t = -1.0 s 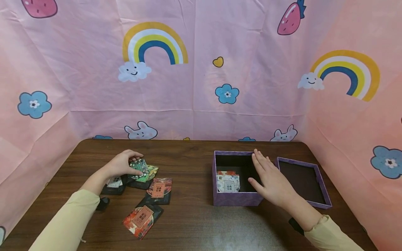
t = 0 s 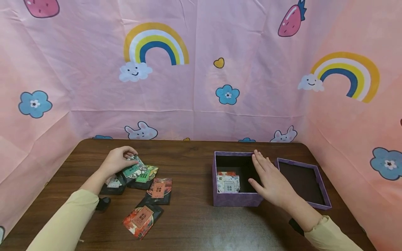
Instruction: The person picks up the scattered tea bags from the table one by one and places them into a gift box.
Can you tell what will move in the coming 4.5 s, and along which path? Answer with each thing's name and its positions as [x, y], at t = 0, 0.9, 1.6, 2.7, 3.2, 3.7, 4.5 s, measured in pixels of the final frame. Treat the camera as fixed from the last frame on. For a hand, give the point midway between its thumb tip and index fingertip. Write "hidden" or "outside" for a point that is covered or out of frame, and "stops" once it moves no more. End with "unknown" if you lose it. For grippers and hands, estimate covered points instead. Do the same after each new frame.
teal floral tea bag: [132, 170] [141, 155] [173, 145] [232, 156] [230, 169] [230, 173] [229, 180]
left hand: [133, 158] [126, 143] [156, 133] [218, 142] [218, 156] [219, 162] [217, 163]

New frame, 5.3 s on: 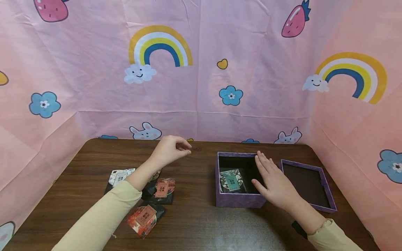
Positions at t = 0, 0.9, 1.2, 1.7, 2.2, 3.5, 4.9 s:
green and yellow tea bag: [155, 176] [155, 176] [155, 176] [147, 175] [147, 174] [144, 164] [197, 153]
left hand: [184, 150] [147, 154] [144, 160] [147, 168] [147, 171] [144, 154] [197, 140]

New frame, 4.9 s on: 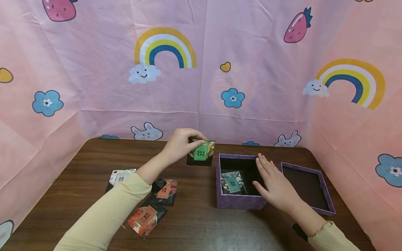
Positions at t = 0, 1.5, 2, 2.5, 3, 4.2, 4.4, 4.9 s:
green and yellow tea bag: [200, 153] [234, 178] [233, 182] stops
left hand: [200, 141] [232, 169] [231, 171] [231, 170] [219, 164] [165, 165] [162, 168] [161, 177]

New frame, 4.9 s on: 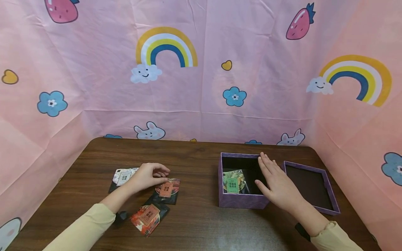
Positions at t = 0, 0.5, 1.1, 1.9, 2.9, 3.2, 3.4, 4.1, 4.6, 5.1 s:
reddish-brown tea bag: [166, 191] [167, 191] [167, 190] [166, 186] [179, 165] [189, 160] [196, 157] [222, 154] [235, 164] [236, 173]
left hand: [163, 175] [165, 185] [166, 187] [163, 178] [173, 153] [184, 148] [191, 144] [216, 142] [230, 151] [233, 161]

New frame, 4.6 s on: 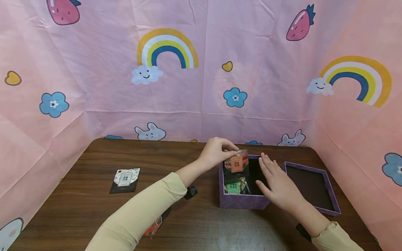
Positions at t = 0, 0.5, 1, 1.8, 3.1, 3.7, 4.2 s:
reddish-brown tea bag: [236, 165] [237, 174] [236, 179] [236, 185] stops
left hand: [231, 152] [234, 162] [232, 166] [232, 167] [160, 148] [130, 146] [123, 157]

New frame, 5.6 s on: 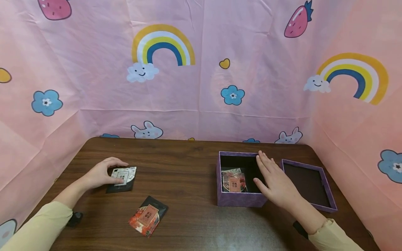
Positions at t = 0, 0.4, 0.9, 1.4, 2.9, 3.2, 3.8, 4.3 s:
white and black tea bag: [122, 179] [122, 179] [122, 179] [122, 176] [141, 163] [152, 163] [176, 159] [196, 155]
left hand: [121, 173] [123, 174] [122, 173] [123, 170] [136, 153] [145, 153] [170, 148] [191, 142]

